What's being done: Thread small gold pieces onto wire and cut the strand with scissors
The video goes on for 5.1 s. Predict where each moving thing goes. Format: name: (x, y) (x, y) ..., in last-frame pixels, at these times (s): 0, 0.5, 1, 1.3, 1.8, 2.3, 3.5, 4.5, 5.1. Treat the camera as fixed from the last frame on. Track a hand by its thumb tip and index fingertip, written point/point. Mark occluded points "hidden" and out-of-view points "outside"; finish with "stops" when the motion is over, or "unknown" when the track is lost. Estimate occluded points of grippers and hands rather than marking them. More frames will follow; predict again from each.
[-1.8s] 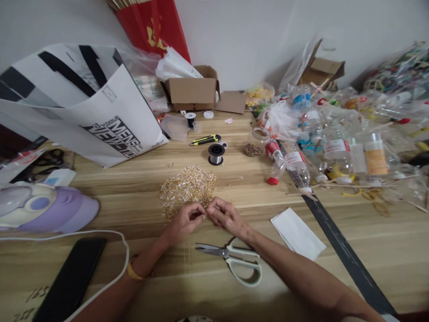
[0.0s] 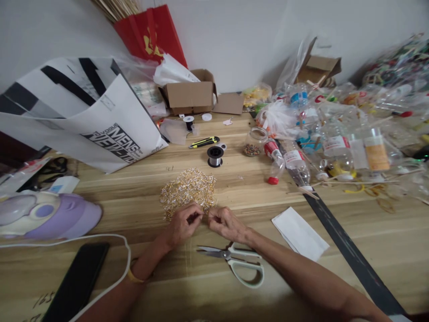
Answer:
white-handled scissors: (233, 258) (233, 258) (233, 258) (233, 258) (228, 258) (235, 259) (225, 254) (224, 252) (223, 251)
left hand: (201, 215)/(203, 219) (201, 214)/(201, 219) (204, 222)/(202, 223) (204, 223)/(200, 224) (198, 217)/(195, 220) (198, 215)/(197, 221) (202, 222)/(203, 217) (204, 231)/(206, 218) (203, 231)/(207, 218)
right hand: (212, 224)/(215, 227) (211, 221)/(215, 225) (208, 206)/(213, 213) (220, 207)/(215, 195) (244, 263)/(222, 249) (243, 269)/(231, 259) (230, 273)/(219, 244) (229, 269)/(219, 240) (228, 266)/(218, 240)

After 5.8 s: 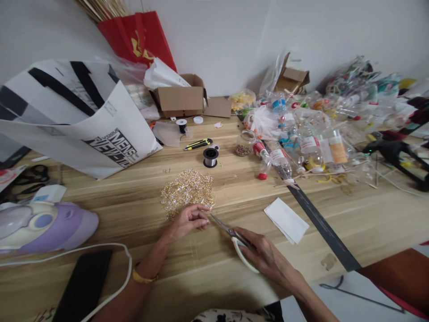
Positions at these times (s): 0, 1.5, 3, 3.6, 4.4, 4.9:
white-handled scissors: (236, 237) (231, 256) stops
wire strand with gold beads: (207, 214) (203, 211) (201, 209) (200, 209) (200, 225) (197, 228)
left hand: (209, 222)/(209, 212) (205, 212)/(202, 206) (195, 206)/(192, 213) (193, 203)/(189, 210) (187, 225)/(187, 230) (178, 232)/(181, 236)
right hand: (240, 247)/(229, 229) (203, 216)/(204, 215) (208, 213)/(206, 213) (208, 214)/(209, 215) (223, 227)/(221, 232) (221, 226)/(221, 231)

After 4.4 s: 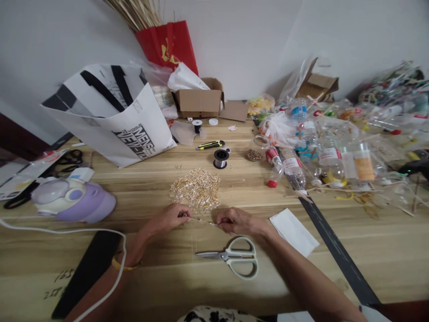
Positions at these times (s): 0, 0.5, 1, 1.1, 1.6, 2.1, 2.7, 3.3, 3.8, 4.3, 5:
wire strand with gold beads: (202, 221) (200, 224) (199, 223) (199, 223) (197, 229) (197, 231) stops
left hand: (190, 219)/(190, 223) (181, 224)/(184, 228) (182, 221)/(180, 226) (181, 222)/(179, 226) (178, 228)/(174, 231) (176, 230)/(172, 233) (174, 230)/(171, 233) (174, 201)/(174, 203) (182, 193)/(182, 197) (185, 192)/(185, 194) (187, 194)/(189, 193)
right hand: (224, 226)/(222, 231) (223, 226)/(222, 230) (224, 228)/(222, 232) (223, 230)/(223, 234) (221, 234)/(219, 235) (219, 236)/(221, 239) (217, 237)/(218, 239) (212, 233)/(218, 236) (214, 230)/(218, 234) stops

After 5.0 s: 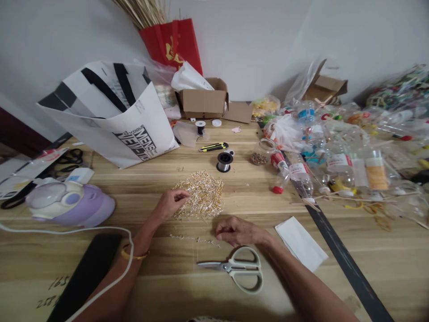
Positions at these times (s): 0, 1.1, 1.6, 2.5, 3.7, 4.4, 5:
left hand: (189, 199)/(191, 198) (191, 193)/(190, 197) (190, 192)/(190, 193) (204, 207)/(208, 210) (180, 191)/(183, 190) (182, 192)/(184, 193) (205, 205)/(205, 199)
right hand: (216, 239)/(222, 241) (217, 238)/(221, 242) (216, 238)/(221, 241) (217, 238)/(221, 241) (199, 200)/(199, 203) (214, 197)/(212, 200) (206, 199)/(208, 203)

